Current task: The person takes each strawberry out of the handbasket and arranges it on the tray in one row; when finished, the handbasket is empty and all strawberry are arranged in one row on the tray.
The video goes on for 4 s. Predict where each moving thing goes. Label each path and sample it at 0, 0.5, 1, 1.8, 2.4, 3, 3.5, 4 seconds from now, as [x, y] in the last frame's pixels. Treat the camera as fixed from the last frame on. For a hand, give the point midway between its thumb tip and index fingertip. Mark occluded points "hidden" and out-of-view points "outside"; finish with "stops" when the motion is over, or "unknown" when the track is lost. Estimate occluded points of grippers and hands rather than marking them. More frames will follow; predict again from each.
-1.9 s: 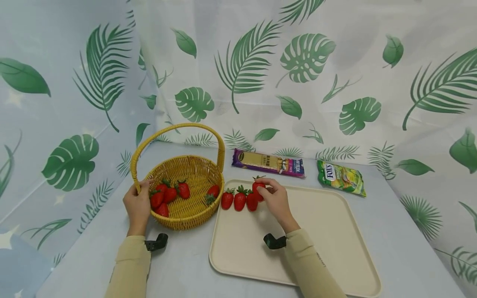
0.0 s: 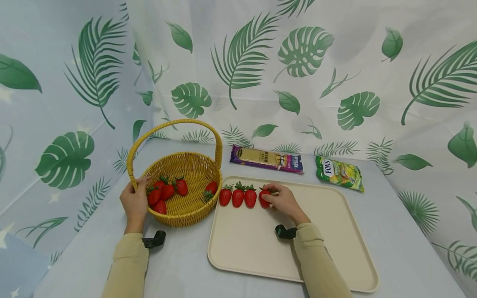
right hand: [271, 192] [270, 193] [274, 188] [279, 182] [257, 180] [196, 190] [183, 193] [177, 203]

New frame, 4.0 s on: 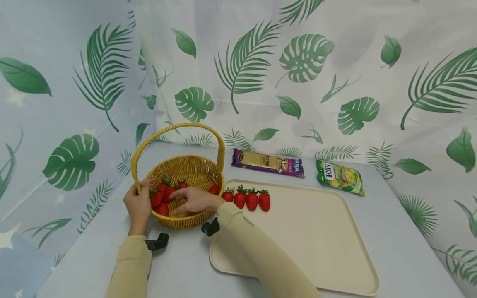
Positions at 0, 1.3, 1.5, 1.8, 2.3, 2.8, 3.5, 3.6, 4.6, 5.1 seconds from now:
red strawberry: [162, 209] [163, 211] [163, 212] [167, 213] [171, 211] [180, 200] [208, 203] [212, 204] [262, 200] [283, 199]
right hand: [180, 205] [174, 210] [175, 211] [176, 213] [178, 212] [182, 197] [211, 201] [216, 202] [266, 197] [287, 194]

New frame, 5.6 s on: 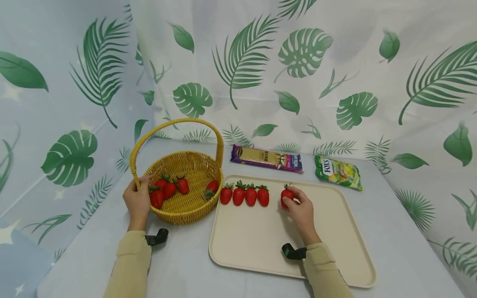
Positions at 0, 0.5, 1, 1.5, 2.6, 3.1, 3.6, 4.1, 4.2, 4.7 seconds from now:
red strawberry: [287, 198] [283, 199] [283, 200] [281, 199] [275, 198] stops
right hand: [293, 192] [291, 195] [290, 196] [290, 196] [289, 196] [289, 190] [243, 185] [203, 180] [199, 181] [194, 182]

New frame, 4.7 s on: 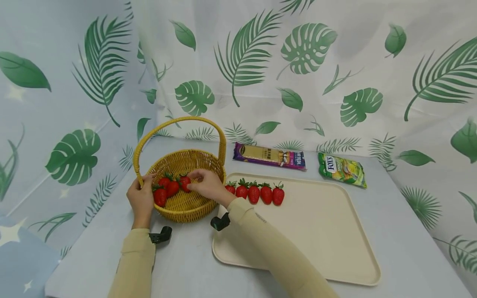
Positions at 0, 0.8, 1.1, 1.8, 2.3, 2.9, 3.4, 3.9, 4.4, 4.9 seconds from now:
red strawberry: [185, 184] [185, 185] [184, 184] [186, 189] [186, 192] [193, 180] [212, 182] [237, 194] [254, 199] [286, 193]
right hand: [196, 181] [190, 184] [190, 183] [190, 188] [192, 193] [197, 182] [216, 180] [239, 190] [257, 194] [291, 187]

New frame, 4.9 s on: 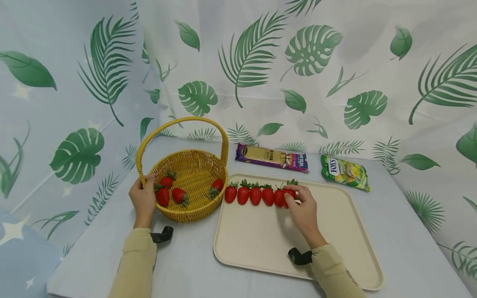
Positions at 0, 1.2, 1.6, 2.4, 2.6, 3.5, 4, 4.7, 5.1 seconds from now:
red strawberry: [288, 195] [300, 201] [300, 200] [295, 199] stops
right hand: [293, 189] [308, 195] [308, 196] [304, 198] [305, 197] [283, 188] [228, 177] [202, 179] [195, 180]

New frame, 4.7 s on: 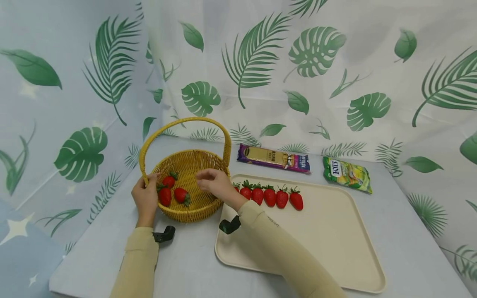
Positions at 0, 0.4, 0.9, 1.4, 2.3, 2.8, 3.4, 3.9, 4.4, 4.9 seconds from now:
red strawberry: [180, 195] [180, 195] [180, 195] [179, 198] [178, 205] [185, 190] [195, 186] [206, 184] [229, 186] [265, 188]
right hand: [205, 179] [197, 180] [190, 188] [186, 198] [189, 209] [191, 192] [202, 184] [215, 180] [238, 183] [271, 184]

